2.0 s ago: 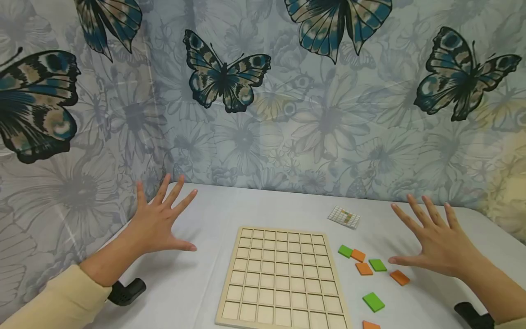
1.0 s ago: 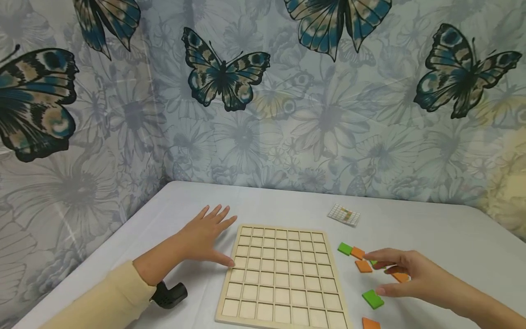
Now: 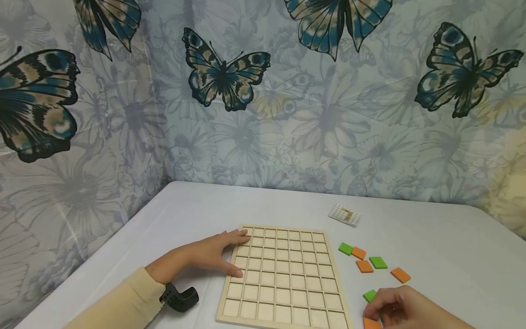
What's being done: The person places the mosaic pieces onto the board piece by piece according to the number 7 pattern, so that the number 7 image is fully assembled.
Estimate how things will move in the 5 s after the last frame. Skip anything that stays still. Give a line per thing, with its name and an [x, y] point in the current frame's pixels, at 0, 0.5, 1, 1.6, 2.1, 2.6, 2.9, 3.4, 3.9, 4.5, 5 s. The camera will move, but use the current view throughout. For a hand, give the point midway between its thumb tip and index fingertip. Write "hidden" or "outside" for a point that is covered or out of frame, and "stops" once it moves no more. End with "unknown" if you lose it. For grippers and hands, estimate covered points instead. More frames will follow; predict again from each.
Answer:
orange square mosaic tile: [372, 324] [372, 324] [367, 316] [336, 276] [314, 260] [292, 247] [284, 241] [274, 238] [272, 237] [272, 242] [272, 243]
right hand: [384, 324] outside [378, 317] [345, 281] [322, 265] [300, 251] [291, 245] [282, 242] [277, 241] [280, 244] [280, 246]

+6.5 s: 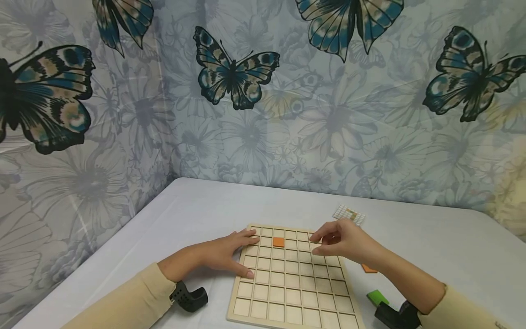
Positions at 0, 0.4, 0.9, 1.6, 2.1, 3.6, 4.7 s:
green square mosaic tile: [377, 298] [377, 298] [377, 298] [377, 298] [377, 298] [371, 282] [333, 243]
right hand: [320, 249] [343, 263] [376, 276] [386, 289] [387, 295] [381, 284] [341, 246]

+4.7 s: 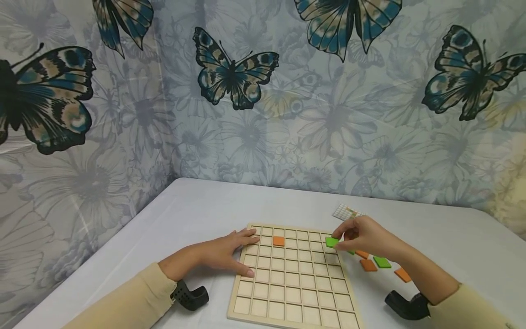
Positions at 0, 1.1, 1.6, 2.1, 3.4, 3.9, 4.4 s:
green square mosaic tile: [332, 242] [296, 230] [289, 233] [290, 237] [290, 242] stops
right hand: [340, 245] [305, 233] [298, 236] [299, 240] [299, 244] [300, 241] [314, 234]

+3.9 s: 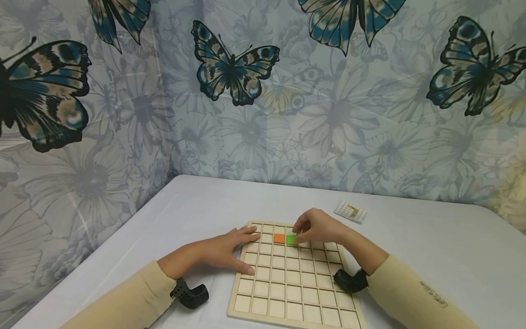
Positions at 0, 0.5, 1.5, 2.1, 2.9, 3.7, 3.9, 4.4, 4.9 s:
orange square mosaic tile: [369, 263] [369, 263] [369, 263] [369, 263] [369, 263] [370, 265] [369, 262] [359, 254] [344, 247]
right hand: [301, 240] [315, 232] [362, 248] [374, 260] [378, 267] [379, 267] [377, 264] [365, 257] [352, 250]

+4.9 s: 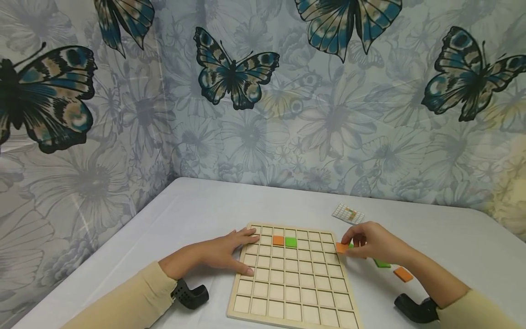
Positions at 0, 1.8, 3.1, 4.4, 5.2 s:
orange square mosaic tile: [342, 248] [302, 239] [303, 243] stops
right hand: [349, 251] [309, 241] [311, 245] [355, 250] [380, 260]

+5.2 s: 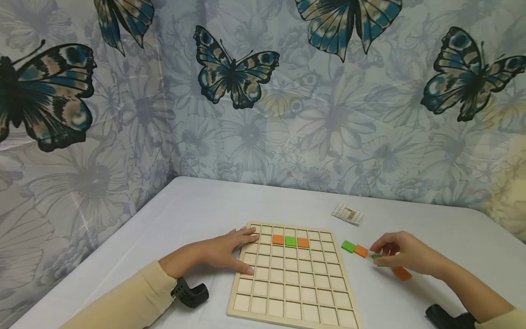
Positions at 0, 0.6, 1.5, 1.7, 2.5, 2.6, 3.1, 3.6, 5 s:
green square mosaic tile: [380, 260] [379, 260] [380, 259] [380, 260] [378, 253] [375, 252] [364, 246] [348, 243] [310, 245]
right hand: [380, 259] [388, 262] [389, 263] [388, 263] [387, 258] [385, 257] [372, 251] [356, 247] [317, 249]

